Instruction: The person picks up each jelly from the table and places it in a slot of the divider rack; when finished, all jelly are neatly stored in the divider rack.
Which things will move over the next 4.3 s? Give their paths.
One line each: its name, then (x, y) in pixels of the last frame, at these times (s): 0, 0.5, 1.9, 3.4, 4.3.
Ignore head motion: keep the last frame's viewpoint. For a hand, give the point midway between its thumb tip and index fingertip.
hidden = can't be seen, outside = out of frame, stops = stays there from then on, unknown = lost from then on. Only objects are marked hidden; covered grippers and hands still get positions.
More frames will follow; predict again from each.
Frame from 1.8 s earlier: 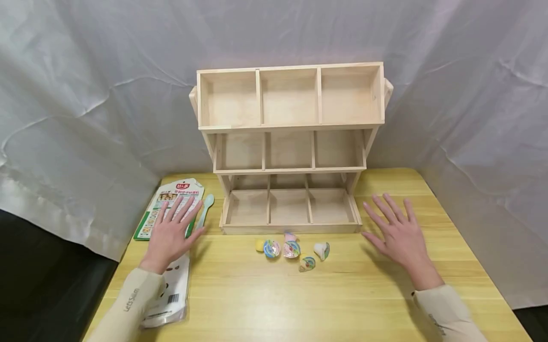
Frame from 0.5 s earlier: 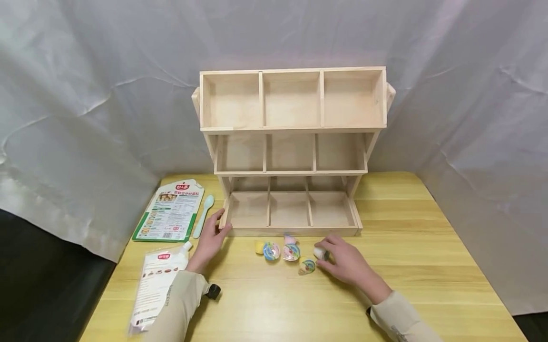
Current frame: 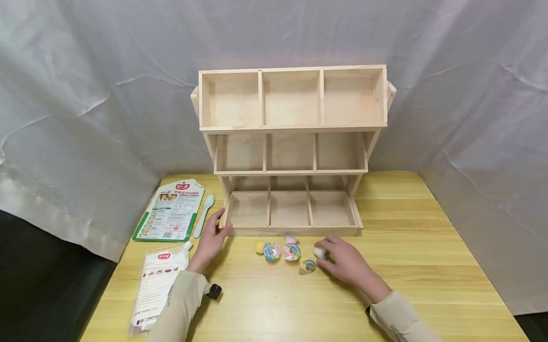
white jelly cup: (321, 253) (321, 252) (291, 219) (242, 199) (242, 203)
right hand: (318, 255) (317, 254) (288, 220) (239, 198) (241, 205)

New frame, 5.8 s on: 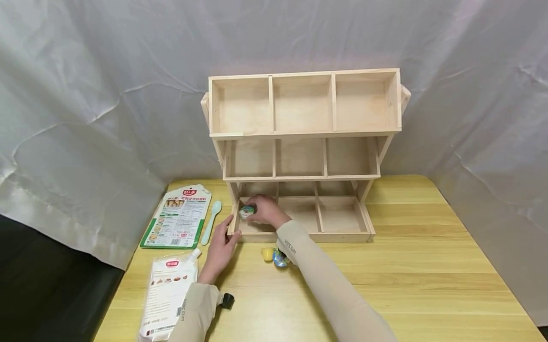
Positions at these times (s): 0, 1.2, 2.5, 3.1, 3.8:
yellow jelly cup: (319, 273) (319, 273) (318, 273) (320, 271) (319, 260)
right hand: (248, 213) (296, 228) (316, 271) (316, 269) (316, 257)

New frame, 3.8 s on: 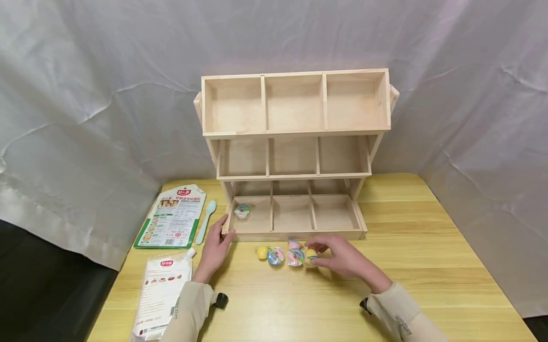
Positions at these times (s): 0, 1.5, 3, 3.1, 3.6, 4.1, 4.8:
yellow jelly cup: (312, 257) (291, 229) (262, 217) (262, 217) (263, 219) stops
right hand: (309, 254) (286, 230) (259, 218) stops

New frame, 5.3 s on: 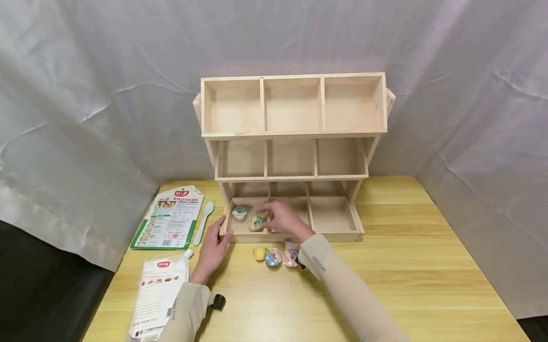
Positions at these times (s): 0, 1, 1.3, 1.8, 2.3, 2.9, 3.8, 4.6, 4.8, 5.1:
yellow jelly cup: (259, 254) (259, 254) (259, 254) (259, 254) (259, 254) (258, 253) (253, 250) (265, 229) (267, 228) (271, 226)
left hand: (230, 223) (230, 223) (230, 223) (234, 222) (258, 244) (265, 249) (257, 246) (269, 227) (271, 226) (275, 227)
right hand: (260, 219) (309, 210) (339, 212) (357, 219) stops

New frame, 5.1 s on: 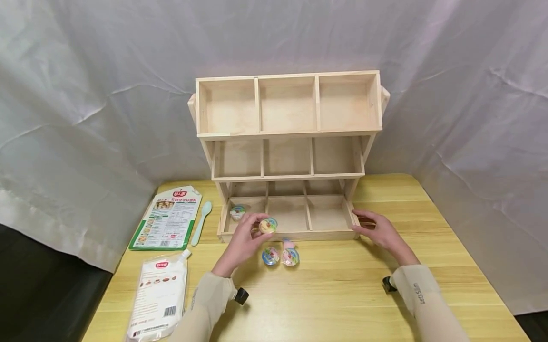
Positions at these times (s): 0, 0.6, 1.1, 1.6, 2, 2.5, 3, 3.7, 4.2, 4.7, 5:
yellow jelly cup: (268, 225) (278, 210) (288, 205) (294, 206) (296, 207) stops
left hand: (272, 226) (282, 210) (291, 206) (298, 206) (301, 207) (301, 211) (299, 209) (288, 225) (280, 254) (278, 258) (278, 258)

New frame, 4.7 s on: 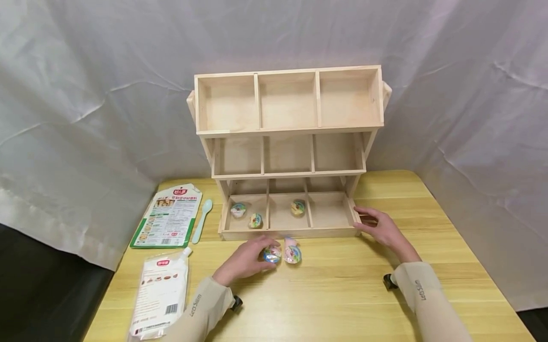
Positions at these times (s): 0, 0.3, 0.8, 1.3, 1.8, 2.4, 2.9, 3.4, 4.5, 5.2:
pink jelly cup with blue lid: (271, 254) (272, 254) (273, 253) (275, 238) (280, 221) stops
left hand: (279, 255) (279, 256) (281, 254) (283, 239) (288, 222) (289, 215) (288, 215) (288, 217) (287, 218) (284, 212)

